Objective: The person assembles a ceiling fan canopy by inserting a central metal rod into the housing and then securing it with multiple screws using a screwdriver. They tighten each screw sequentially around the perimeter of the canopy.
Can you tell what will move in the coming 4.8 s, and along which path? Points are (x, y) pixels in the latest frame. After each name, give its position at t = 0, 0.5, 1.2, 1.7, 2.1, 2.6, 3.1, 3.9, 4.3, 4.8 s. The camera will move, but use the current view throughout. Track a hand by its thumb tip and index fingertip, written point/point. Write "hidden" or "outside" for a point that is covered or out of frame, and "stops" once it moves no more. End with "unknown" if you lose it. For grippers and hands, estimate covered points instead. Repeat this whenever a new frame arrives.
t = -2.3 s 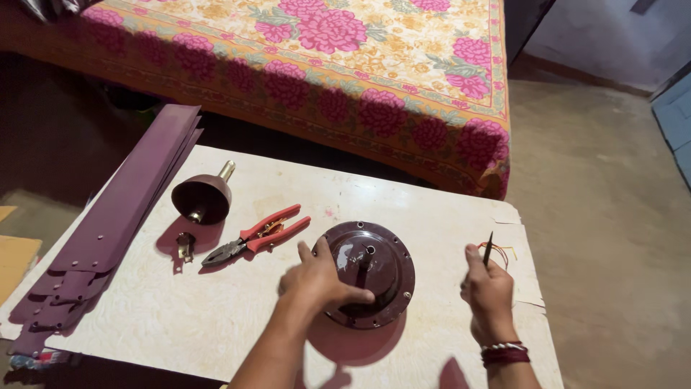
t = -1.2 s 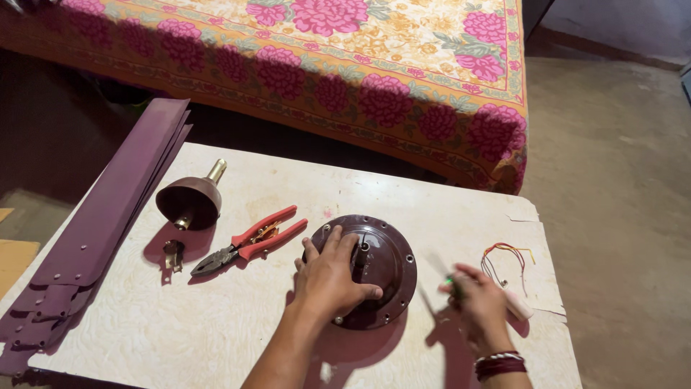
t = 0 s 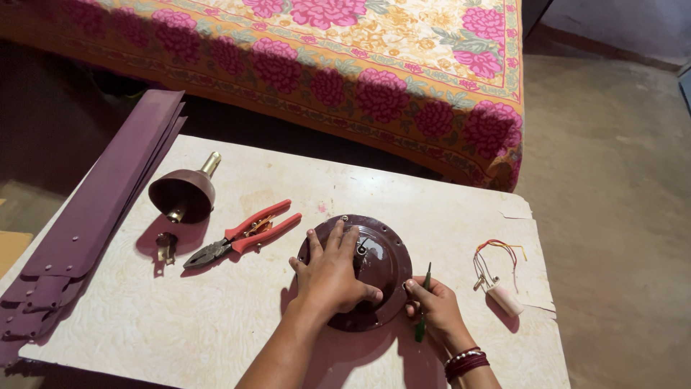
green-handled screwdriver: (423, 303) (455, 279) hidden hidden hidden hidden hidden hidden hidden hidden
small metal screw: hidden hidden hidden hidden hidden hidden (405, 251) (409, 284) (409, 281) (409, 278)
left hand: (381, 302)/(352, 227) (382, 306)/(351, 227) (243, 273)/(261, 244) (249, 268)/(253, 256) (258, 270)/(255, 261) (308, 228)/(299, 220) (400, 247)/(391, 245) (376, 307)/(348, 238) (374, 303)/(350, 237) (383, 299)/(344, 222)
right hand: (410, 282)/(405, 284) (444, 279)/(451, 260) (427, 260)/(430, 250) (425, 259)/(428, 249) (419, 262)/(421, 251) (400, 264)/(400, 251) (425, 256)/(415, 243) (416, 284)/(420, 260) (418, 283)/(419, 262) (421, 280)/(411, 266)

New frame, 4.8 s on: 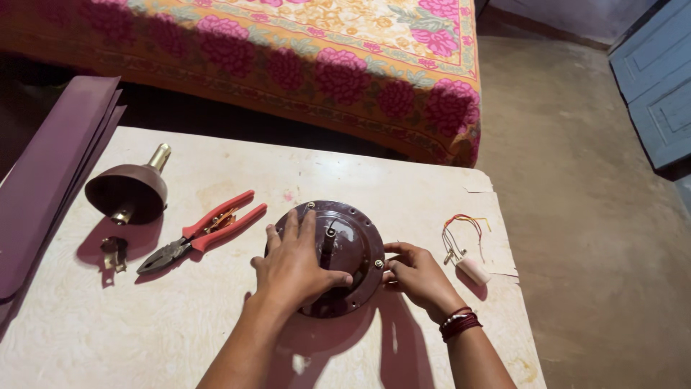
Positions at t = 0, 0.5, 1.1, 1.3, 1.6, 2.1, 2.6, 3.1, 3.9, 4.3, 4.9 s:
right hand: (390, 263)/(380, 251) (385, 256)/(378, 251) (384, 260)/(381, 251) (383, 259)/(379, 250) (404, 264)/(397, 255) (386, 269)/(381, 262) (396, 271)/(384, 259) (392, 273)/(384, 264) (394, 267)/(387, 258) (388, 272)/(382, 260) (392, 273)/(385, 262)

